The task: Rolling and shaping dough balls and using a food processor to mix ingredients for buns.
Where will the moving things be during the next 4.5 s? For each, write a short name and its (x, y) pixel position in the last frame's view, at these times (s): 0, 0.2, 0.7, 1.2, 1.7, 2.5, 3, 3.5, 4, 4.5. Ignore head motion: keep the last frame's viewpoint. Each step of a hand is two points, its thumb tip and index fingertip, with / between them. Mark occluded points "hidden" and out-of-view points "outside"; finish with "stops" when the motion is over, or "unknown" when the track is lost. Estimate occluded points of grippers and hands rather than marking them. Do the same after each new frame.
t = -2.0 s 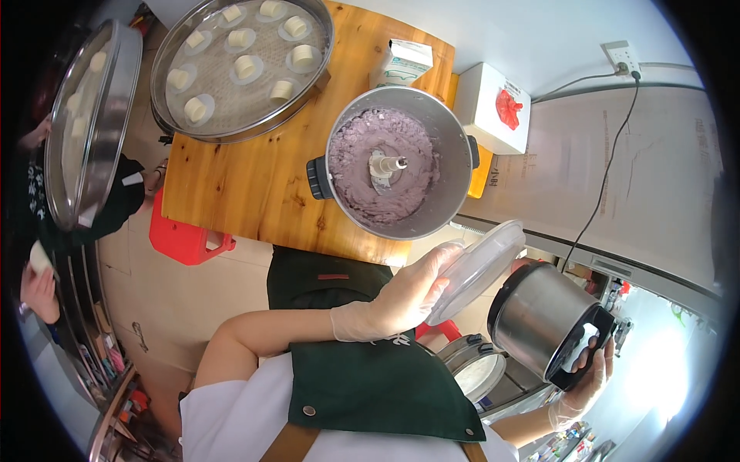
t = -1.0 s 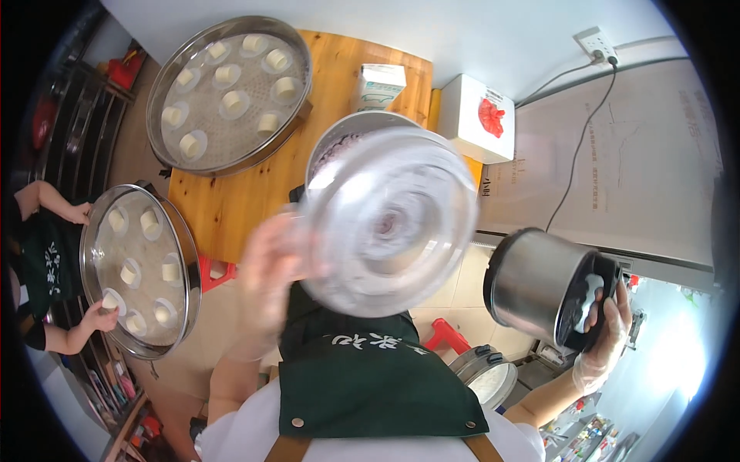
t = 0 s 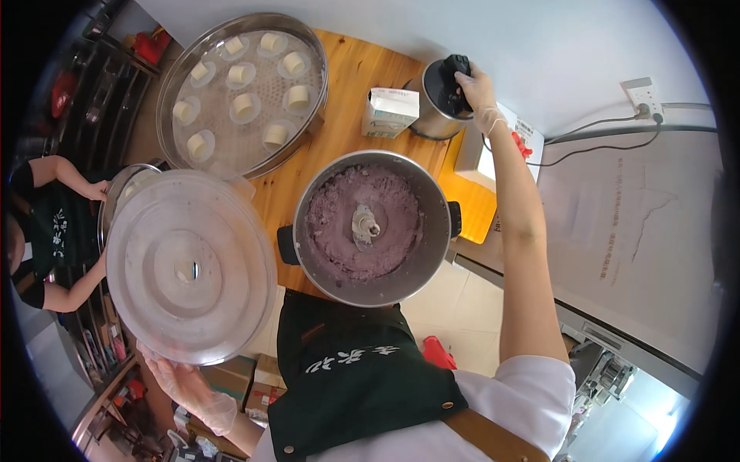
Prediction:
clear plastic food processor lid: (191, 268) (193, 248) (190, 243) (188, 259) (191, 255) (194, 252) (201, 257) (201, 253) (221, 244) (358, 231)
left hand: (155, 356)/(143, 337) (154, 339)/(141, 318) (152, 333)/(139, 312) (153, 344)/(142, 324) (152, 339)/(140, 317) (153, 335)/(140, 312) (160, 340)/(146, 318) (159, 338)/(144, 315) (163, 332)/(149, 298) (255, 259)/(251, 217)
right hand: (460, 75)/(462, 67) (462, 87)/(469, 76) (361, 234)/(346, 221) (349, 246)/(348, 236) (336, 227)/(332, 209) (343, 244)/(332, 220) (381, 197)/(356, 179) (399, 198)/(376, 176) (423, 202)/(414, 186) (465, 203)/(454, 189)

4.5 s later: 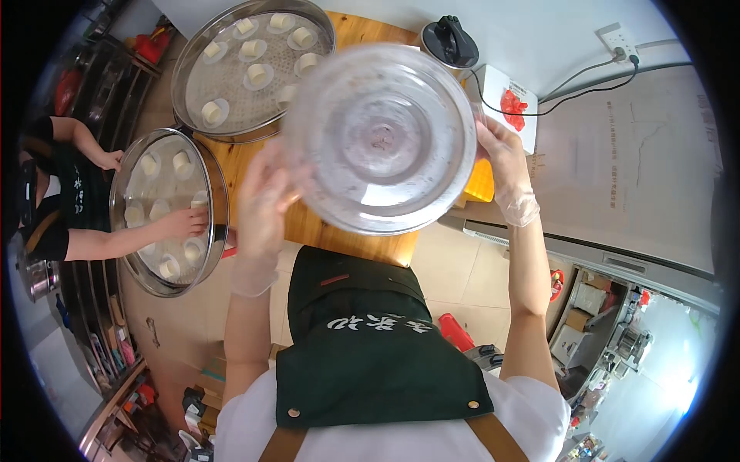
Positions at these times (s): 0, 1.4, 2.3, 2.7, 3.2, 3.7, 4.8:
clear plastic food processor lid: (380, 139) (388, 156) (395, 155) (387, 152) (359, 178) (370, 198) (370, 198)
steel and black food processor motor unit: (449, 46) (449, 46) (460, 54) (532, 65) (403, 145) (378, 152) (399, 139)
left hand: (279, 171)/(274, 140) (318, 173)/(298, 145) (385, 190)/(345, 142) (375, 183)/(338, 136) (349, 183)/(309, 137) (351, 183)/(308, 136) (355, 181)/(314, 137)
right hand: (474, 120)/(462, 116) (461, 149)/(467, 129) (481, 34)/(480, 33) (603, 46)/(605, 30) (483, 127)/(475, 58) (457, 140)/(440, 73) (450, 104)/(457, 74)

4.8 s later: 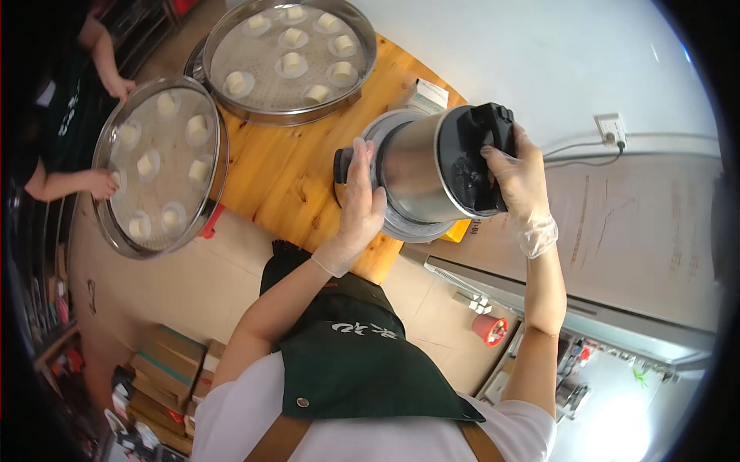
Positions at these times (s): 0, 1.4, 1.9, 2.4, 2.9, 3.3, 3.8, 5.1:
steel and black food processor motor unit: (443, 164) (445, 162) (449, 170) (443, 179) (440, 180) (441, 178) stops
left hand: (375, 191)/(358, 140) (469, 119)/(475, 106) (479, 127)/(485, 115) (475, 128)/(483, 115) stops
right hand: (486, 149)/(493, 128) (483, 122)/(502, 111) (484, 131)/(501, 121) stops

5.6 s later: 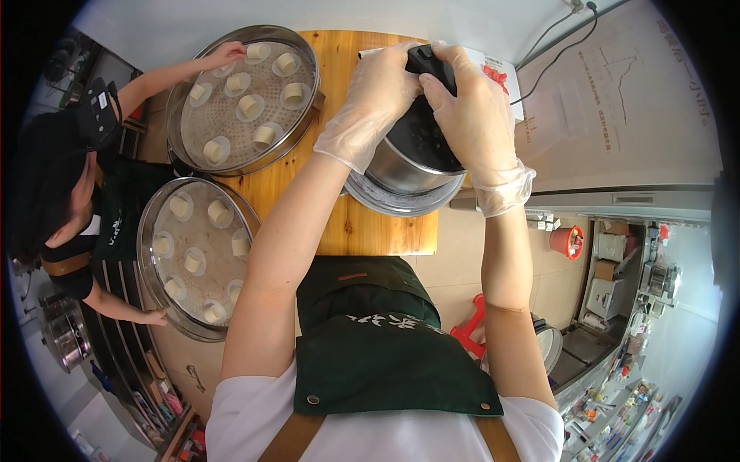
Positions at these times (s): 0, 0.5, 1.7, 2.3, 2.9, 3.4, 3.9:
right hand: (427, 80)/(440, 56) (428, 81)/(442, 55) (440, 77)/(454, 44) (441, 72)/(448, 43) (429, 76)/(443, 50) (429, 79)/(443, 54) (424, 80)/(440, 53)

